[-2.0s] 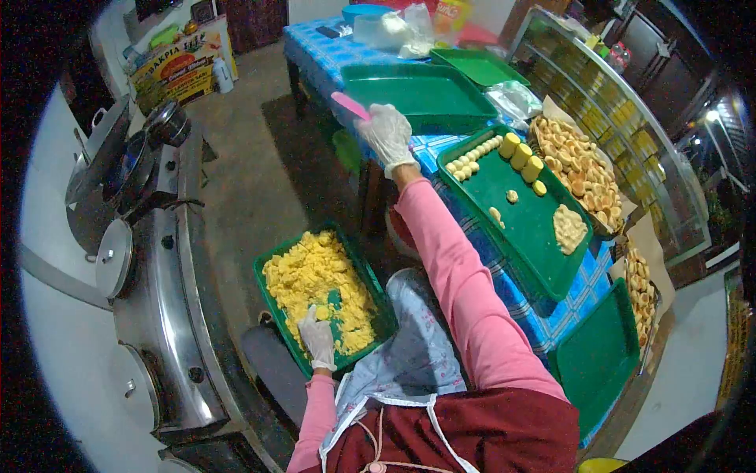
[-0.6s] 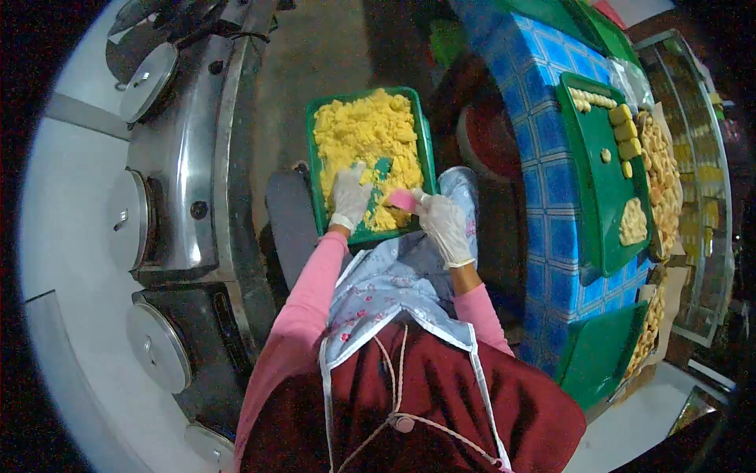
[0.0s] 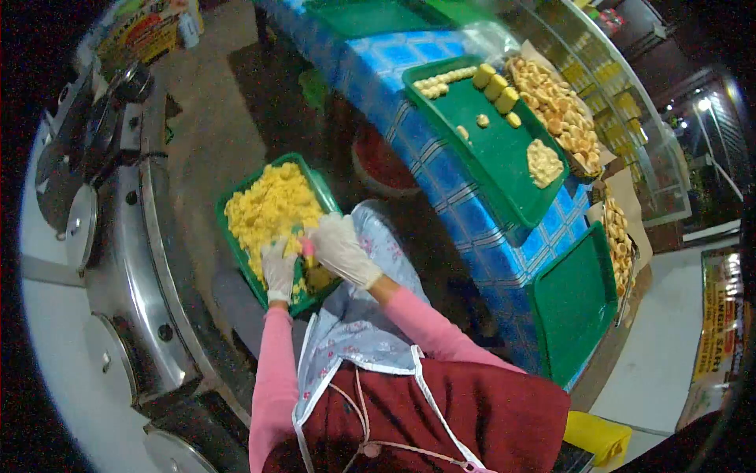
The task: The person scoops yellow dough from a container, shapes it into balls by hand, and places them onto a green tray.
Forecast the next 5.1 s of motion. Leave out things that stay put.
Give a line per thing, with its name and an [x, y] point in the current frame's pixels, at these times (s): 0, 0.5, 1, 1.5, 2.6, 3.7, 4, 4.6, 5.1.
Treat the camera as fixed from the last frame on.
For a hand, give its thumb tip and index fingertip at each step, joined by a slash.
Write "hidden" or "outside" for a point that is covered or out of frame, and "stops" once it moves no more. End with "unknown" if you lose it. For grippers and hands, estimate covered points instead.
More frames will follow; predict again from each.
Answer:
pink plastic spatula: [310, 247] [322, 245] [322, 245] [322, 245] [293, 250] [279, 265] [280, 269] [310, 270] [310, 270]
green tray with shaped dough pieces: [489, 140] [489, 132] [469, 108] [454, 99] stops
small round dough mold: [291, 247] [293, 246] [292, 247] [287, 249] [285, 255] [283, 256] [284, 258] [287, 261] [287, 282]
left hand: [295, 253]/[283, 238] [295, 256]/[284, 238] [293, 256]/[283, 238] [291, 260]/[282, 242] [294, 259]/[278, 246] [286, 262]/[272, 241] [291, 263]/[279, 246] [288, 265]/[283, 259] [293, 286]/[282, 279]
right hand: [318, 246]/[319, 236] [460, 144]/[468, 155] [429, 115]/[431, 120] [337, 185]/[331, 178] [316, 258]/[300, 238] [301, 258]/[289, 248] [307, 262]/[293, 250] [287, 263]/[296, 254] [286, 266]/[287, 257]

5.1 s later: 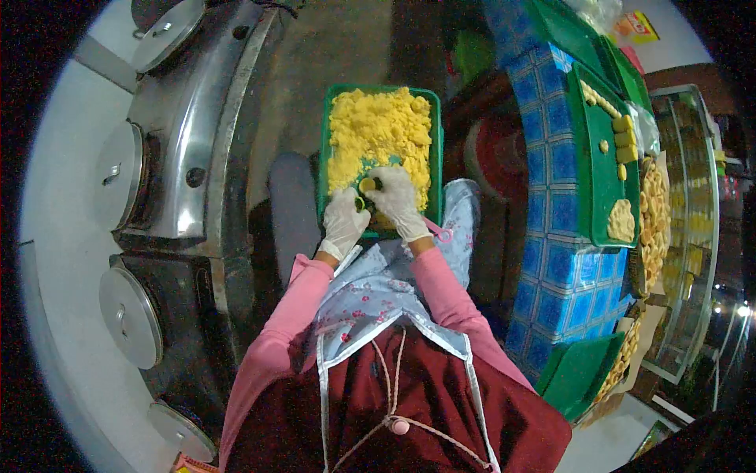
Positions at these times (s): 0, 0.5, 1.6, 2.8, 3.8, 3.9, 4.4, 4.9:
pink plastic spatula: [431, 226] [431, 226] [431, 226] [390, 178] [393, 168] [390, 168] [385, 169] [399, 186]
small round dough mold: [359, 203] hidden hidden [373, 173] [379, 175] [378, 175] [374, 173] [379, 178]
molded yellow dough disc: [367, 184] [454, 170] [624, 172] stops
left hand: [362, 211]/[355, 198] [384, 143]/[386, 126] [383, 184]/[385, 168] [377, 178]/[372, 165] [382, 178]/[379, 158] [377, 178]/[372, 161] [370, 179]/[366, 157] [382, 186]/[375, 166]
right hand: [369, 188]/[375, 181] [451, 173]/[460, 155] [651, 155]/[655, 144] [403, 195]/[402, 179] [404, 182]/[403, 164] [400, 187]/[399, 165] [393, 186]/[393, 171] [409, 200]/[411, 194]

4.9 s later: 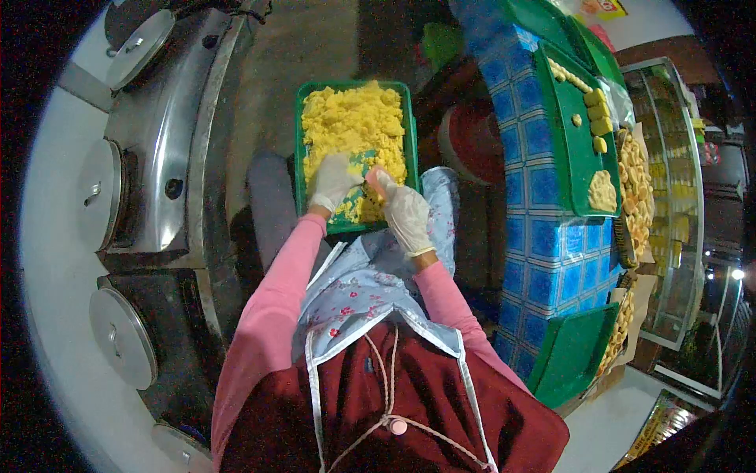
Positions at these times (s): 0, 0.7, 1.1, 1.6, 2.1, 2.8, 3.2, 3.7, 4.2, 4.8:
pink plastic spatula: [376, 179] [359, 189] [378, 200] [378, 200] [378, 200] [378, 200] [378, 200] [378, 200] [378, 200] [373, 163]
small round dough mold: [354, 173] [351, 176] [349, 179] [337, 201] hidden hidden hidden hidden hidden hidden
molded yellow dough disc: [351, 171] [351, 175] [350, 178] [344, 182] [380, 181] hidden hidden hidden [607, 140] [607, 140]
left hand: [359, 180]/[350, 161] [353, 183]/[353, 158] [345, 182]/[349, 169] [339, 207]/[333, 196] [351, 147]/[345, 133] [356, 174]/[350, 156] [349, 187]/[349, 156] [347, 184]/[351, 154] [346, 182]/[350, 157] [339, 164]/[337, 169]
right hand: [386, 190]/[387, 184] [366, 194]/[361, 180] [357, 178]/[363, 178] [349, 182]/[356, 172] [385, 168]/[383, 164] [625, 149]/[630, 148] [601, 142]/[611, 143] [595, 135]/[611, 137] [634, 99]/[639, 78] [379, 182]/[389, 149]

